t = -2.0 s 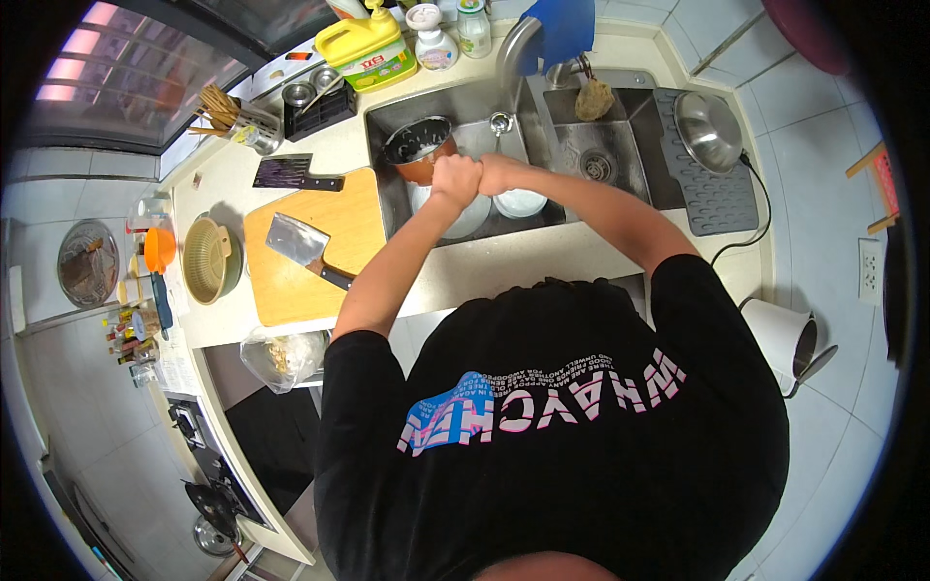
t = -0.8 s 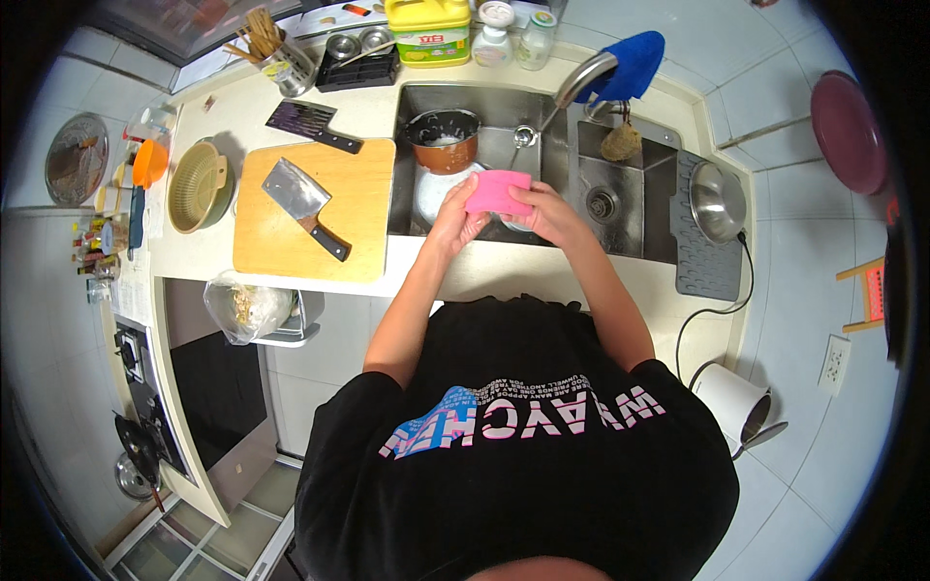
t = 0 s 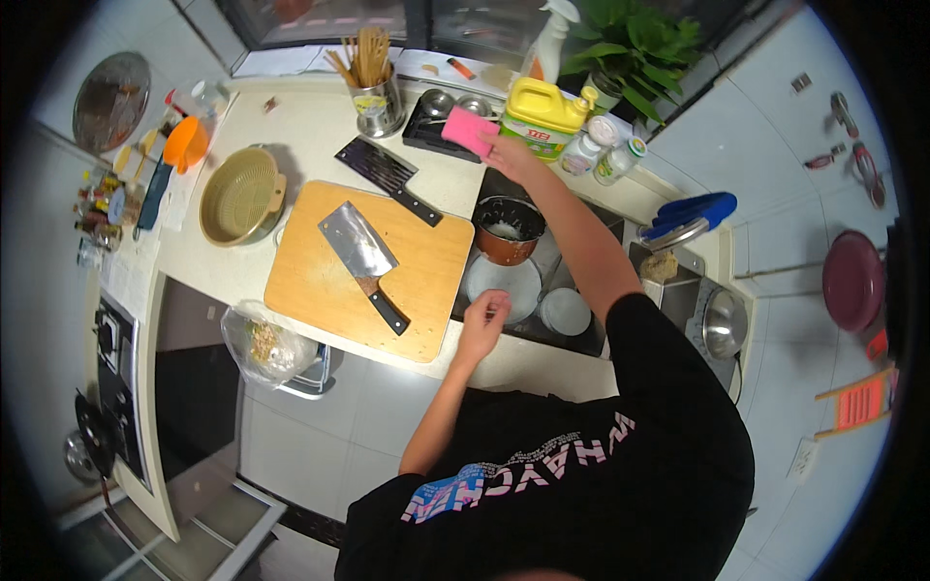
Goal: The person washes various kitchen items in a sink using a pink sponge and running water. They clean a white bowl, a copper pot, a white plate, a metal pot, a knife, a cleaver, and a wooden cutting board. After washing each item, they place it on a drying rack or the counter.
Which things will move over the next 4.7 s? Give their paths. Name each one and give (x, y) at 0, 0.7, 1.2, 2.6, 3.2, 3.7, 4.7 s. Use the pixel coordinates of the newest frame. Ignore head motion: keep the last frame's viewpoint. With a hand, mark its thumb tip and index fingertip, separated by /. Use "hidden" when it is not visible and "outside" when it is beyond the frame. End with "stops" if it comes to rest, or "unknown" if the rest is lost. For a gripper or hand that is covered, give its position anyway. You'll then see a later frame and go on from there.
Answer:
pink sponge: (469, 131) (431, 122) stops
white bowl with blue pattern: (565, 311) (565, 311) (559, 310) (553, 190) (561, 264) (573, 258) (576, 266)
left hand: (507, 304)/(507, 298) (483, 296)/(487, 293) (552, 309)/(548, 305) (520, 316)/(518, 316) (547, 274)/(551, 275) (565, 247)/(564, 249) (561, 262)/(552, 260)
right hand: (480, 130)/(478, 132) (607, 345)/(602, 346) (568, 318)/(565, 323) (574, 205)/(579, 194) (572, 283)/(567, 283) (675, 227)/(673, 229) (596, 272)/(599, 253)

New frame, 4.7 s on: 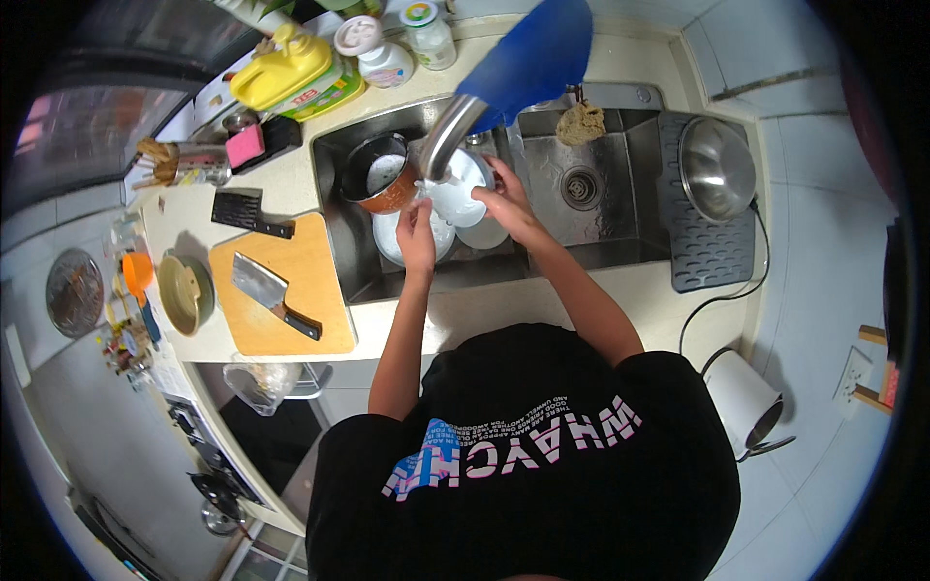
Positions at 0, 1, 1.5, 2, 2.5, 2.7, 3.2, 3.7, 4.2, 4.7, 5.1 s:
white bowl with blue pattern: (458, 187) (440, 206) (468, 195) (469, 204) (472, 200) (466, 203) (434, 196) (461, 206) (456, 195) (569, 192) (642, 228)
left hand: (426, 201)/(426, 196) (403, 215)/(415, 202) (431, 193)/(451, 198) (435, 194)/(437, 183) (465, 223)/(451, 197) (448, 200)/(435, 191) (420, 209)/(421, 194) (420, 209)/(418, 198) (372, 267)/(378, 256) (426, 257)/(428, 242) (432, 260)/(436, 251)
right hand: (471, 192)/(479, 158) (476, 185)/(462, 189) (478, 188)/(472, 181) (490, 191)/(478, 184) (487, 195)/(481, 189) (472, 209)/(466, 199) (465, 206)/(461, 187) (484, 194)/(476, 193) (467, 182)/(482, 175) (600, 200)/(595, 187) (635, 248)/(663, 214)

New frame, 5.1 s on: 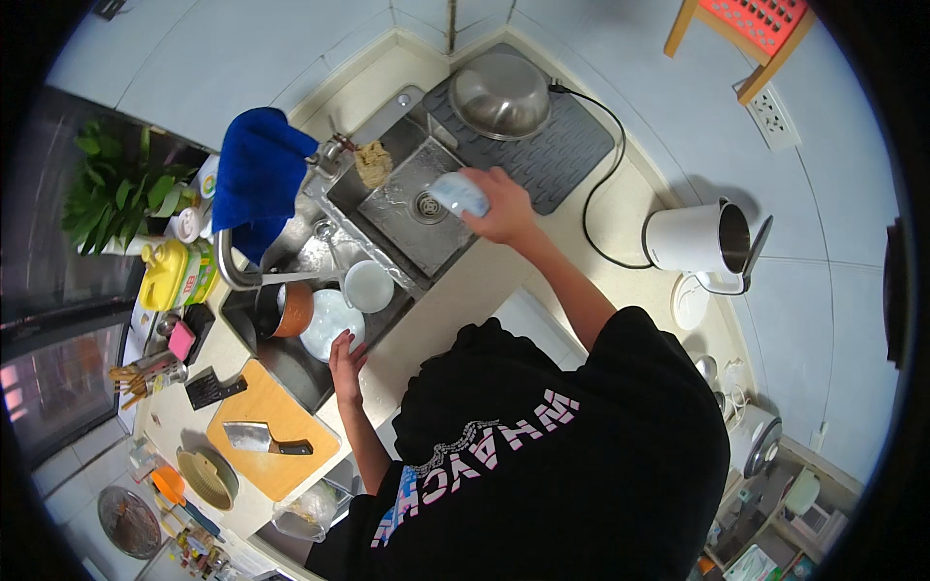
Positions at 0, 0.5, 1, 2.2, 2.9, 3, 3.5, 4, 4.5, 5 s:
white bowl with blue pattern: (459, 195) (570, 153) (558, 152) stops
white bowl with blue pattern: (368, 286) (368, 286) (368, 286) (368, 286) (372, 297) (371, 300) (294, 260) (309, 282) (319, 287) (325, 289)
white bowl with blue pattern: hidden hidden hidden hidden hidden hidden (291, 242) (300, 290) hidden hidden
left hand: (342, 338)/(348, 330) (345, 340)/(349, 336) (357, 329)/(360, 324) (368, 297)/(357, 289) (366, 299)/(364, 285) (358, 298)/(353, 285) (320, 278)/(284, 269) (290, 296)/(293, 278) (306, 298)/(322, 285) (319, 300)/(325, 288)
right hand: (470, 213)/(467, 170) (565, 161)/(572, 128) (533, 172)/(549, 139) (437, 241)/(433, 228) (361, 286)/(358, 283) (365, 287)/(362, 284) (311, 242)/(291, 226) (322, 261)/(316, 248) (337, 270)/(322, 259) (345, 264)/(325, 255)

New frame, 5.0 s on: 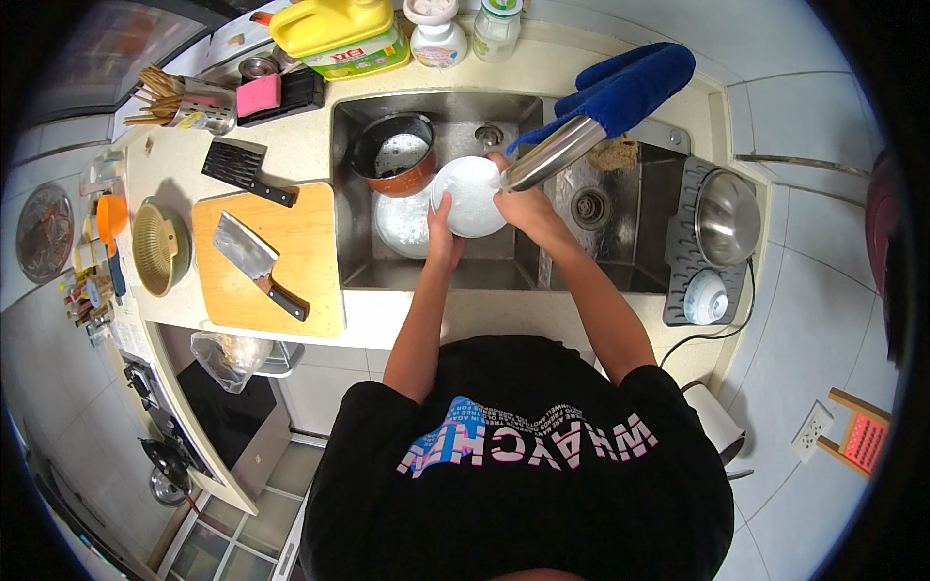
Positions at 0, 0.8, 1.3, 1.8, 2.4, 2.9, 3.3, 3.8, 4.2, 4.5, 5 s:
white bowl with blue pattern: (471, 196) (485, 190) (487, 184) (483, 191) (501, 193) (477, 205) (498, 170) (495, 198) (499, 186) (509, 185) (549, 192)
white bowl with blue pattern: hidden (428, 206) (422, 206) (421, 212) (420, 216) (413, 219) (412, 224) (424, 209) (432, 204) (456, 198) (472, 206)
left hand: (447, 193)/(453, 183) (408, 202)/(403, 199) (399, 203)/(398, 199) (401, 211)/(396, 204) (400, 214)/(395, 208) (393, 218)/(391, 212) (392, 222)/(390, 217) (394, 208)/(409, 199) (401, 199)/(423, 192) (429, 188)/(457, 186) (455, 202)/(463, 200)
right hand: (502, 190)/(491, 162) (510, 210)/(498, 178) (513, 202)/(516, 158) (508, 207)/(487, 186) (521, 201)/(526, 171) (479, 219)/(460, 220) (490, 187)/(469, 192) (513, 217)/(511, 189) (520, 206)/(531, 161) (533, 209)/(539, 162) (558, 216)/(567, 184)

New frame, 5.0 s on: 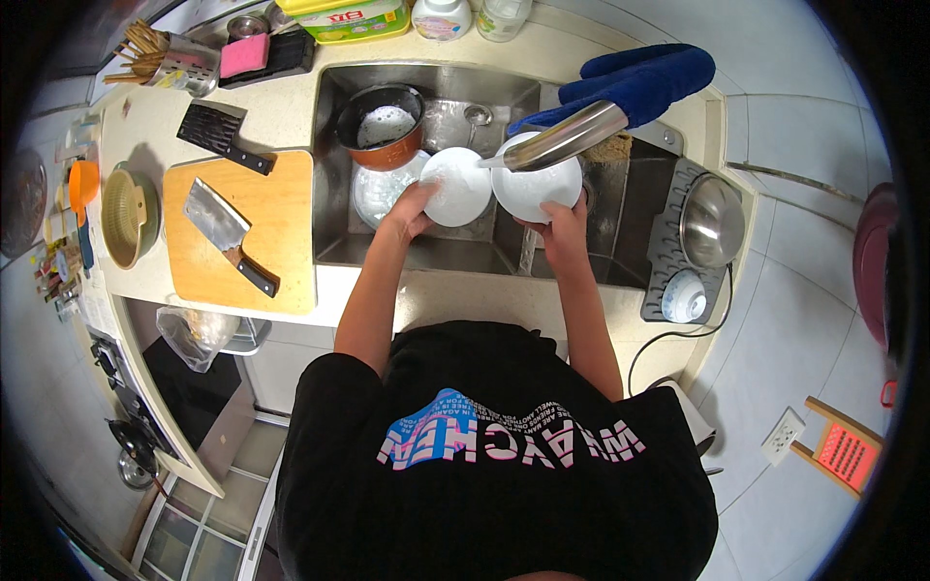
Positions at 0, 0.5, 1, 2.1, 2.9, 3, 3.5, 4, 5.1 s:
white bowl with blue pattern: (536, 179) (527, 170) (502, 129) (603, 257) (555, 239) (538, 233) (538, 178) (512, 215) (618, 255)
white bowl with blue pattern: (455, 186) (444, 164) (435, 171) (461, 171) (466, 183) (450, 176) (397, 185) (444, 206) (573, 219)
left hand: (438, 181)/(445, 180) (438, 168)/(463, 174) (442, 175)/(468, 180) (459, 186)/(458, 170) (430, 179)/(457, 163) (413, 179)/(433, 157) (362, 192)/(377, 156) (424, 208)/(426, 191) (561, 202)/(560, 188)
right hand: (546, 203)/(557, 172) (519, 187)/(507, 171) (502, 165)/(491, 151) (602, 280)/(611, 259) (564, 263)/(577, 235) (548, 259)/(560, 228) (540, 209)/(557, 163) (530, 230)/(534, 194) (607, 252)/(621, 229)

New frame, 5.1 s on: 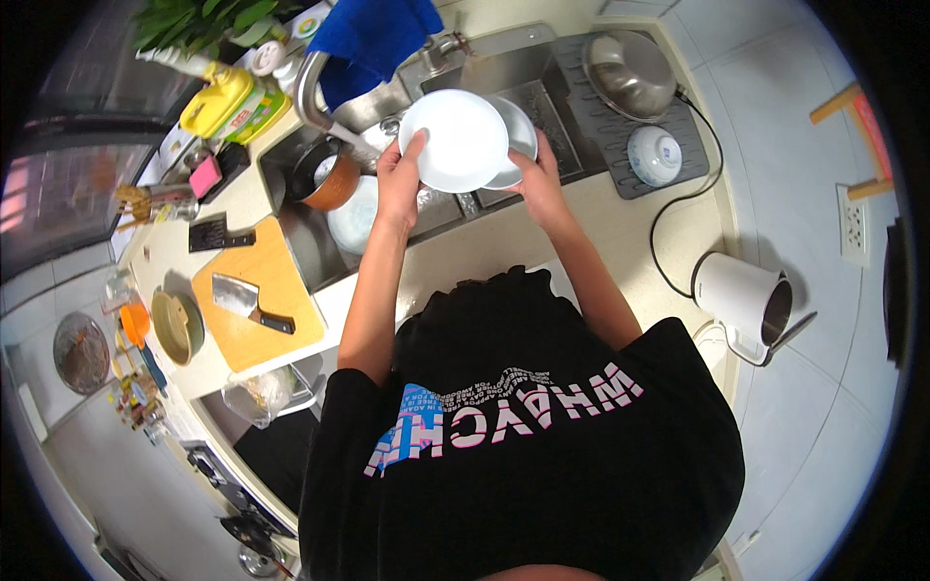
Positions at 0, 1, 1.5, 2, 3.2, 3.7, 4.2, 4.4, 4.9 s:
white bowl with blue pattern: (654, 155) (654, 155) (659, 151) (676, 138) hidden hidden hidden hidden hidden
white bowl with blue pattern: (516, 142) (717, 189) (698, 153) (701, 140) (690, 144) stops
white bowl with blue pattern: (453, 141) (688, 165) hidden hidden hidden hidden hidden hidden hidden
black power cord: (668, 205) (668, 205) (668, 205) (668, 205) (706, 247) (671, 329) (661, 342) (651, 320) (651, 320)
left hand: (425, 134)/(429, 127) (661, 131)/(650, 107) (650, 175)/(654, 132) (672, 158)/(671, 121) (435, 205)/(437, 195) (367, 235)/(365, 226) (366, 232)/(365, 224) (370, 230)/(368, 224) (334, 206)/(336, 206)
right hand: (511, 149)/(519, 125) (688, 195)/(726, 182) (682, 181)/(699, 146) (692, 172)/(701, 135) (705, 253)/(707, 254) (651, 339)/(655, 345) (651, 354)/(665, 356) (653, 322)/(667, 318) (332, 165)/(359, 166)

